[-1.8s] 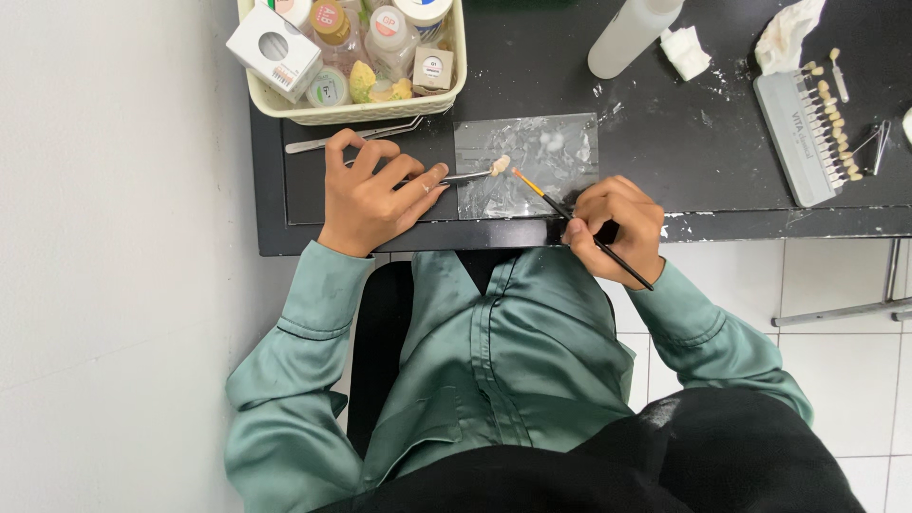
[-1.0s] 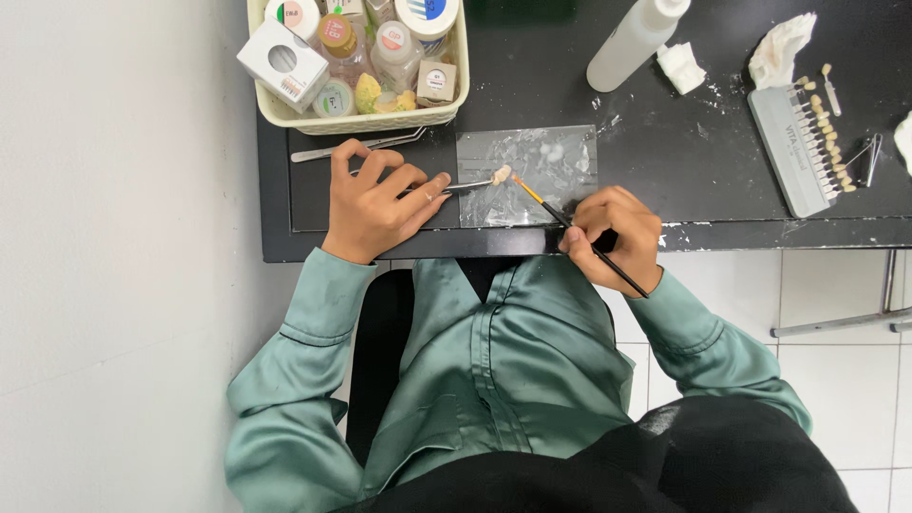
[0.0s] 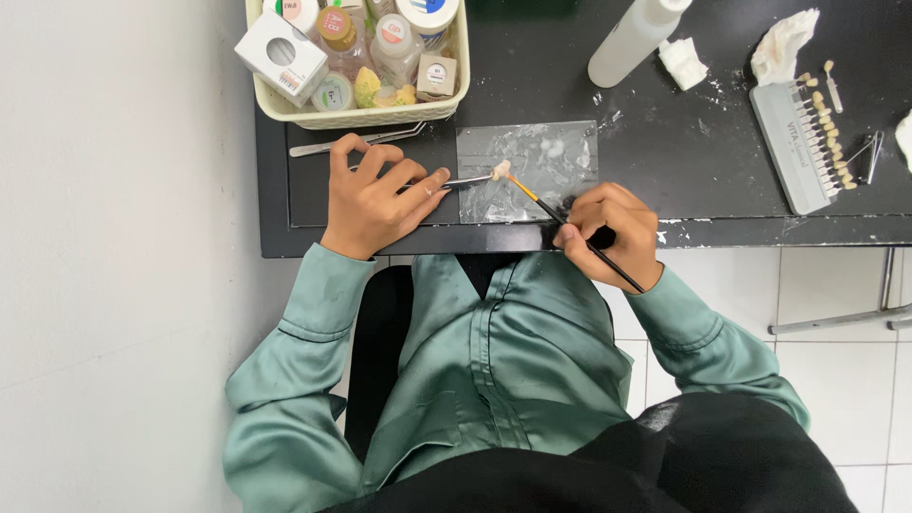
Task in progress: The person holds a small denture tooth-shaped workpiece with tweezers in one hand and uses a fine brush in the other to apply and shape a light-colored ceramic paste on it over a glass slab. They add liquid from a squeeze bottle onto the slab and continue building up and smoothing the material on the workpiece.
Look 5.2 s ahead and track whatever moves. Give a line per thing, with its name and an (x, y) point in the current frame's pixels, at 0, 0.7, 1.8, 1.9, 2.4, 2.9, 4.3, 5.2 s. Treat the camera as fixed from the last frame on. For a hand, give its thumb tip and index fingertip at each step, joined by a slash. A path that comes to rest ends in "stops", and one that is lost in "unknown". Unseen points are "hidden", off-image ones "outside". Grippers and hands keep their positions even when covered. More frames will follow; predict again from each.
fine black-handled brush: (576, 232) (579, 237) (585, 166) (582, 165) (601, 146) (580, 163) stops
steel locking forceps: (443, 184) (442, 183) (440, 185) (436, 186) (437, 172) (413, 162) (450, 193) (456, 194)
small ceramic tooth workpiece: (500, 170) (500, 169) (501, 174) (496, 176) (494, 145) (408, 93) (453, 114) (461, 119)
translucent white squeeze bottle: (634, 40) (634, 40) (634, 40) (634, 40) (634, 40) (634, 40) (588, 64) (585, 70)
left hand: (439, 185)/(440, 173) (439, 184)/(440, 172) (441, 197)/(439, 181) (437, 197)/(434, 182) (438, 183)/(427, 168) (421, 165)/(413, 155) (451, 184)/(454, 188) (457, 198)/(462, 189)
right hand: (563, 223)/(584, 233) (571, 225)/(590, 234) (590, 187)/(585, 179) (582, 199)/(579, 181) (629, 170)/(609, 158) (632, 162)/(625, 159) (591, 81)/(565, 62) (583, 87)/(560, 68)

